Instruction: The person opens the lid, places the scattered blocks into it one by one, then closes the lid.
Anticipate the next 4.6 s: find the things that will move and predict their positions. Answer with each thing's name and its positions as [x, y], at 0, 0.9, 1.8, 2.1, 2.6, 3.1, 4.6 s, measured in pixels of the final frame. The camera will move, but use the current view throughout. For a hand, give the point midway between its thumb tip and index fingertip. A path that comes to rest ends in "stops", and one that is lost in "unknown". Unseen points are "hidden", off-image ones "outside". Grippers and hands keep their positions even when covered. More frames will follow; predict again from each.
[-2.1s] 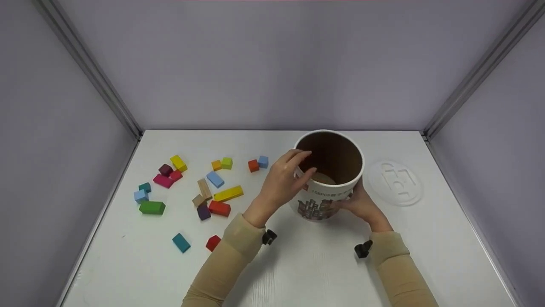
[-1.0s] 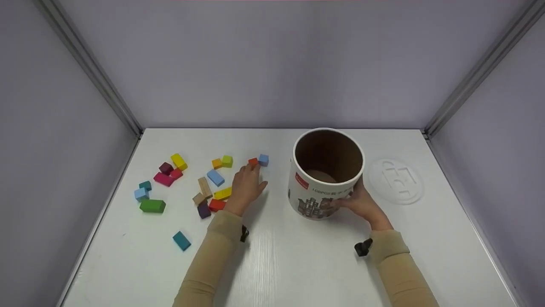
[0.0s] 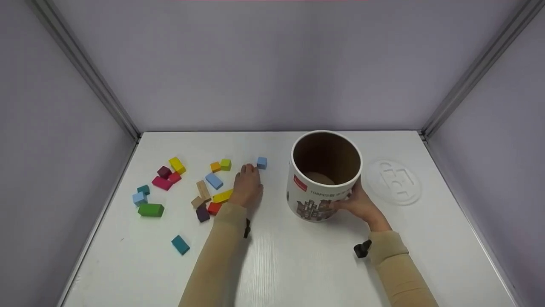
orange cube block: hidden hidden [268, 151] [281, 146] [308, 154] hidden hidden
left hand: [257, 176] [257, 178] [269, 150] [283, 146] [308, 155] [305, 150] [269, 174]

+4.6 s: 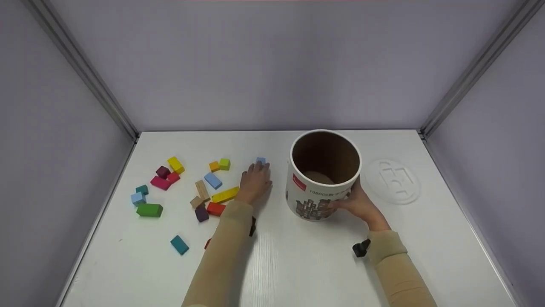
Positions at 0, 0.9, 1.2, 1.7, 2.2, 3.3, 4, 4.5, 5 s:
light blue cube block: [261, 161] hidden hidden [266, 170] [276, 152] [308, 162] hidden hidden hidden
left hand: [268, 173] [259, 177] [260, 180] [265, 170] [276, 152] [306, 163] [293, 170] [251, 178] [223, 196]

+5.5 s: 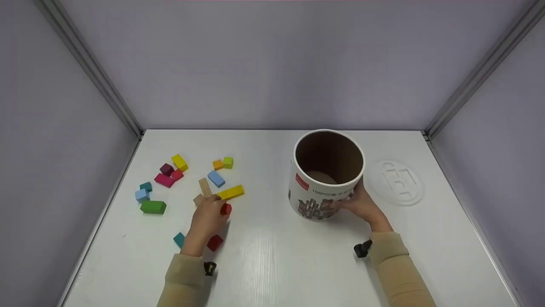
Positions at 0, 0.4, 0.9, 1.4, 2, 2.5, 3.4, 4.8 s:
red rectangular block: [224, 209] [225, 209] [226, 209] [227, 208] [236, 198] [257, 176] [305, 166] [316, 170]
left hand: [227, 210] [226, 209] [225, 207] [226, 207] [234, 199] [256, 177] [302, 165] [316, 156]

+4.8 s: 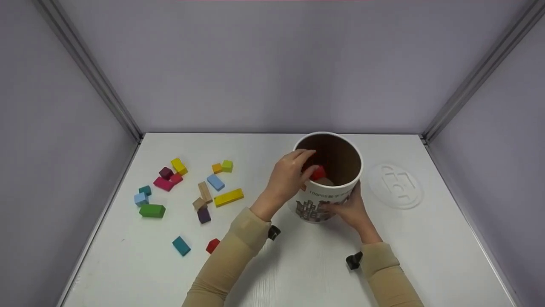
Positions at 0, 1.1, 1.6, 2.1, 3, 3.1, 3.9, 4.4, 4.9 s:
long yellow block: [228, 197] [228, 197] [228, 197] [234, 196] [237, 198] [238, 198] [242, 191] [254, 176] [284, 158]
left hand: [316, 160] [245, 184] [230, 195] [229, 202] [230, 208] [231, 208] [236, 202] [248, 184] [272, 168]

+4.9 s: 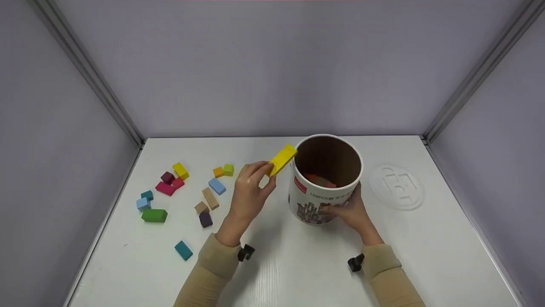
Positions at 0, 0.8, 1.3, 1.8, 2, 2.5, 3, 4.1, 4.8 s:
long yellow block: [282, 160] [310, 166] hidden hidden hidden hidden hidden hidden hidden
red cube block: [217, 249] [217, 249] [217, 249] [217, 249] [217, 249] [217, 249] [217, 249] [219, 244] [228, 215]
left hand: [272, 171] [305, 169] [304, 165] [275, 190] [261, 198] [227, 217] [222, 248] [222, 247] [231, 215]

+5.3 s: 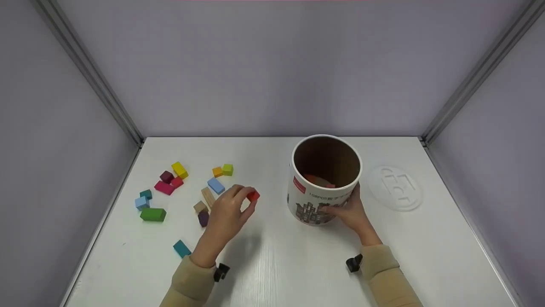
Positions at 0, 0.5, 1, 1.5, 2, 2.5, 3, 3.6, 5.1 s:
red cube block: [253, 195] [284, 179] [302, 165] [305, 164] hidden hidden hidden hidden hidden
teal rectangular block: [181, 249] [181, 249] [181, 249] [181, 249] [181, 249] [181, 249] [181, 249] [181, 249] [184, 233]
left hand: [254, 197] [284, 180] [304, 166] [308, 165] [309, 166] [276, 188] [231, 208] [188, 242] [183, 234]

